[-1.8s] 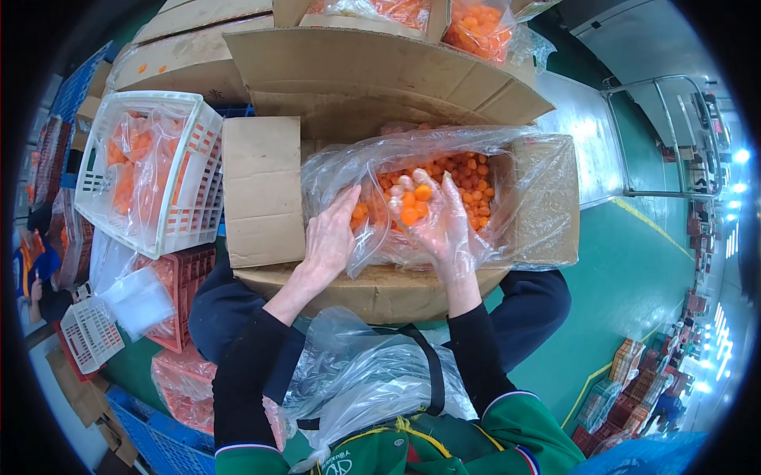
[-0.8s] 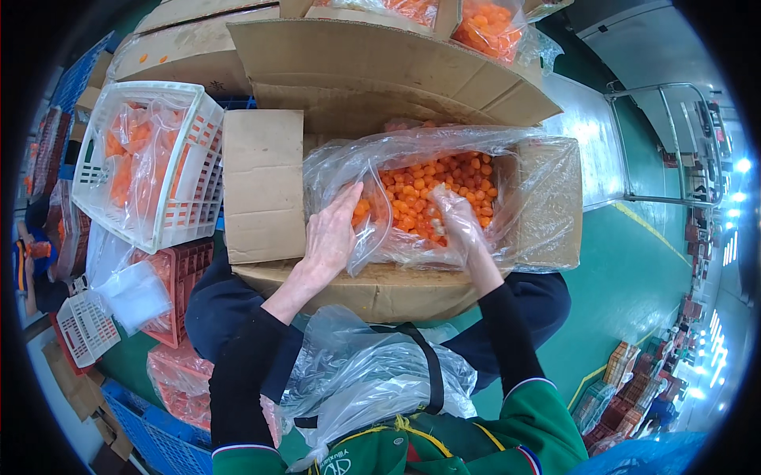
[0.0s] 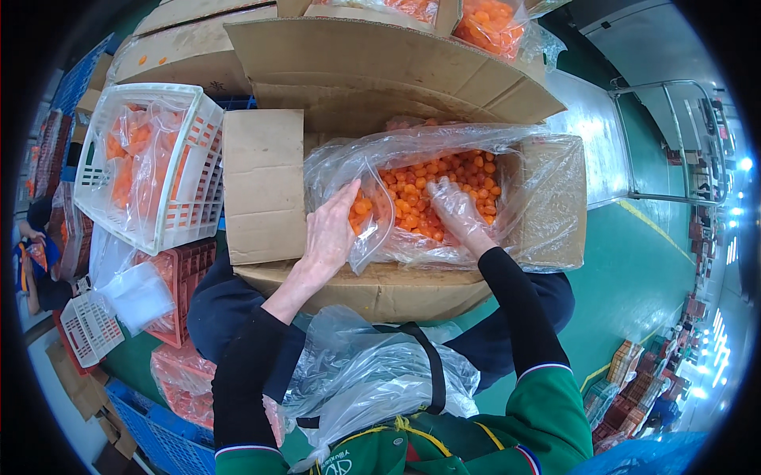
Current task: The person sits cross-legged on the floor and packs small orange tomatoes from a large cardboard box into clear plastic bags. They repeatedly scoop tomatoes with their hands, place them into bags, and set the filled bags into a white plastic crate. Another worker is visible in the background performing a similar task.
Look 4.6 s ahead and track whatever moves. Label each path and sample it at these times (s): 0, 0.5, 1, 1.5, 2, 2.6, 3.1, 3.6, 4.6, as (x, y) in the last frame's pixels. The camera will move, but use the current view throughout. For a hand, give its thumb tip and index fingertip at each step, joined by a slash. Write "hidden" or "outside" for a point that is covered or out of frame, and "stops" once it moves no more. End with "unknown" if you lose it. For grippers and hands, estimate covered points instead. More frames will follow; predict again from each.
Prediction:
handful of small orange tomatoes: (438, 197) (446, 195) (462, 195) (448, 195) (438, 184) (430, 199) (446, 196) (419, 193) (424, 197)
right hand: (439, 197)/(438, 188) (467, 170)/(443, 169) (459, 174)/(455, 175) (441, 178)/(439, 188) (416, 176)/(415, 172) (425, 192)/(427, 187) (453, 170)/(439, 179) (407, 184)/(412, 183) (423, 185)/(419, 184)

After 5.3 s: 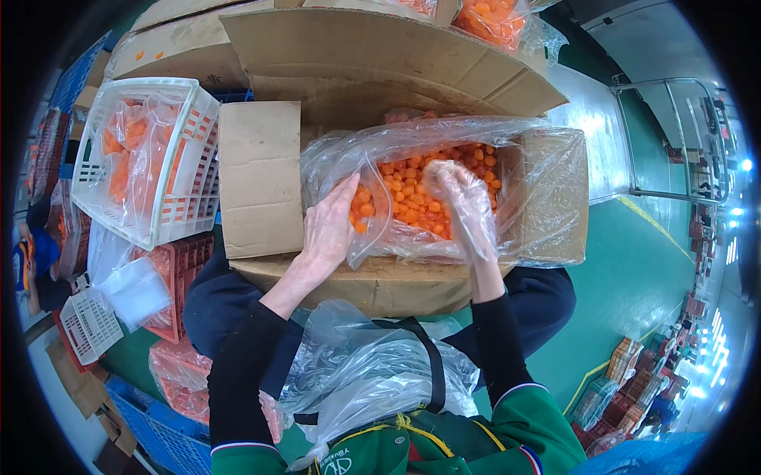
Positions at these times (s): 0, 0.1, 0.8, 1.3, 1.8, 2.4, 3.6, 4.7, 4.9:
handful of small orange tomatoes: hidden hidden (431, 207) (447, 192) (391, 202) hidden hidden hidden hidden
handful of small orange tomatoes: hidden hidden hidden hidden hidden (466, 191) (366, 206) hidden hidden
right hand: (434, 176)/(427, 170) (428, 180)/(438, 175) (420, 209)/(425, 193) (456, 176)/(449, 176) (415, 183)/(399, 178) (451, 189)/(471, 184) (406, 182)/(381, 178) (461, 178)/(447, 176) (468, 171)/(445, 169)

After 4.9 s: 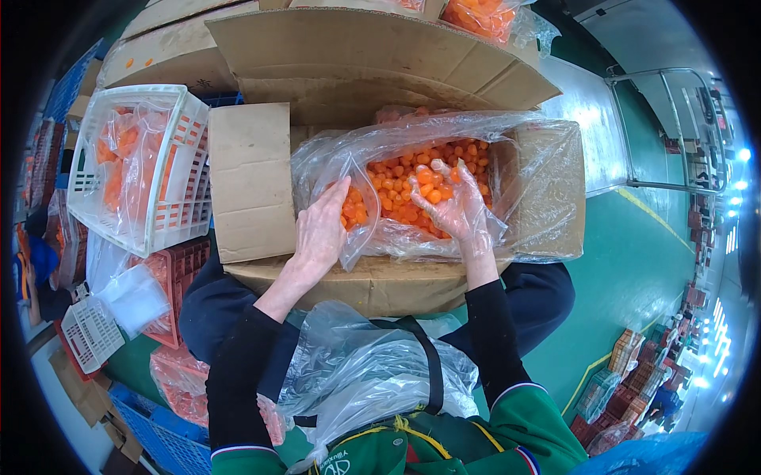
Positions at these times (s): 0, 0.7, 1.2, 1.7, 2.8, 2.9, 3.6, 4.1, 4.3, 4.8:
handful of small orange tomatoes: (433, 186) (373, 202) hidden hidden hidden hidden hidden hidden hidden hidden
handful of small orange tomatoes: hidden hidden (456, 179) (428, 187) (436, 206) (438, 203) (444, 182) (459, 184) (441, 181) hidden
right hand: (461, 167)/(438, 166) (404, 180)/(373, 171) (445, 181)/(448, 154) (419, 182)/(423, 181) (418, 202)/(422, 205) (418, 198)/(420, 202) (432, 178)/(443, 171) (461, 165)/(455, 162) (463, 161)/(446, 156) (399, 179)/(396, 175)

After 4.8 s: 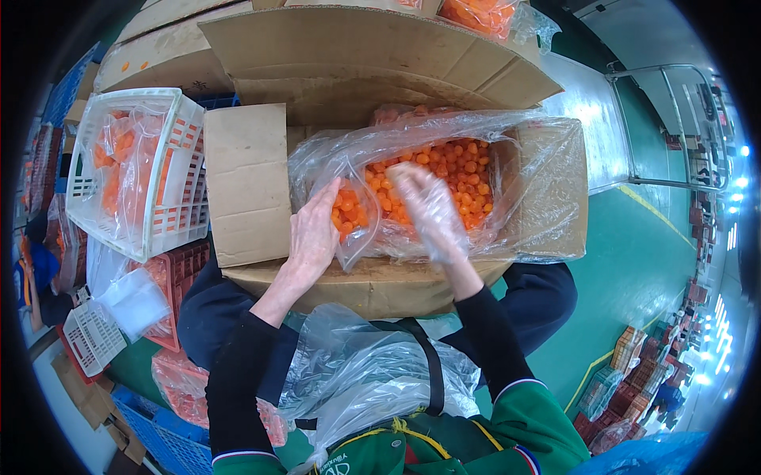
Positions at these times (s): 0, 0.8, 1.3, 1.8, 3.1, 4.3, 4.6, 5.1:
right hand: (397, 180)/(394, 175) (426, 178)/(431, 175) (456, 170)/(443, 162) (463, 166)/(444, 154) (438, 190)/(437, 190) (387, 193)/(374, 186) (400, 194)/(420, 169) (441, 178)/(435, 179)

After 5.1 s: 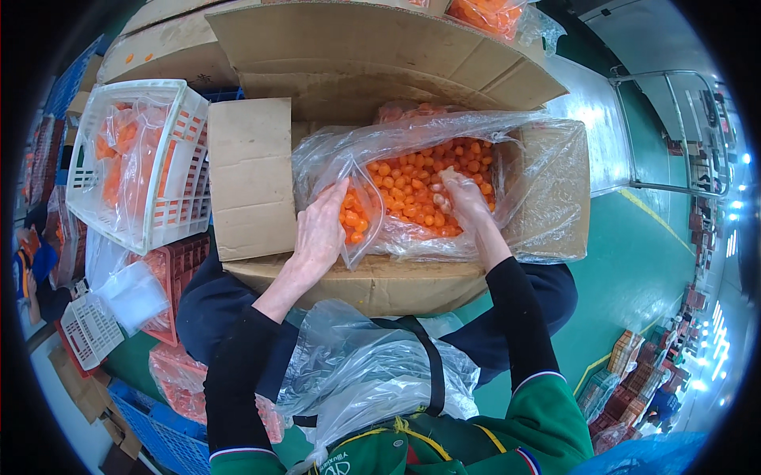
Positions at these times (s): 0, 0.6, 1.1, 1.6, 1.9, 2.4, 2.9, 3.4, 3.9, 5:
handful of small orange tomatoes: (447, 195) (417, 192) hidden hidden hidden hidden hidden hidden hidden hidden
handful of small orange tomatoes: hidden hidden hidden (446, 200) (463, 189) (443, 186) hidden hidden hidden hidden
handful of small orange tomatoes: hidden hidden hidden hidden hidden hidden hidden (411, 198) (432, 188) (390, 200)
right hand: (444, 177)/(438, 178) (446, 161)/(413, 167) (410, 187)/(422, 181) (436, 190)/(437, 192) (469, 168)/(453, 165) (472, 162)/(442, 156) (394, 180)/(388, 172) (403, 199)/(407, 190) (420, 177)/(426, 177) (427, 173)/(380, 172)

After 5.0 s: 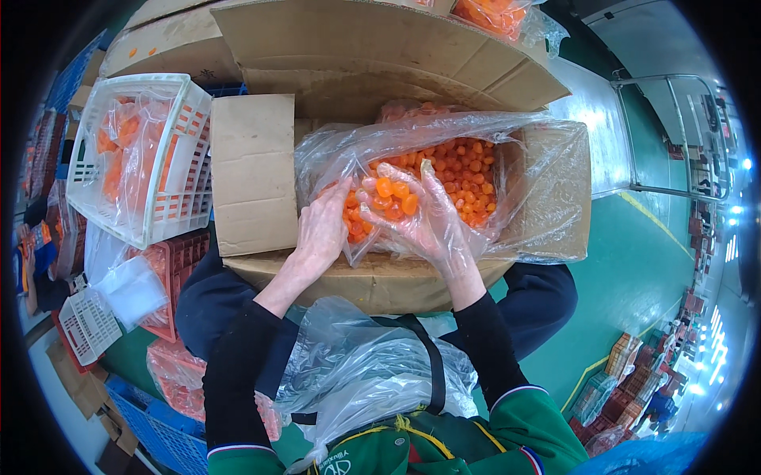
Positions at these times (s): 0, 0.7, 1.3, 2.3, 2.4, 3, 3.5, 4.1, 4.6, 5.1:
handful of small orange tomatoes: hidden (430, 205) (439, 202) (432, 190) (423, 196) (368, 206) hidden hidden hidden hidden
handful of small orange tomatoes: hidden hidden hidden hidden hidden hidden hidden (427, 193) (436, 179) (415, 190)
right hand: (429, 170)/(382, 169) (409, 214)/(429, 191) (425, 194)/(424, 199) (419, 172)/(414, 184) (409, 188)/(412, 197) (387, 180)/(379, 187) (364, 180)/(366, 166) (427, 192)/(424, 182) (454, 156)/(433, 157) (444, 159)/(419, 158)

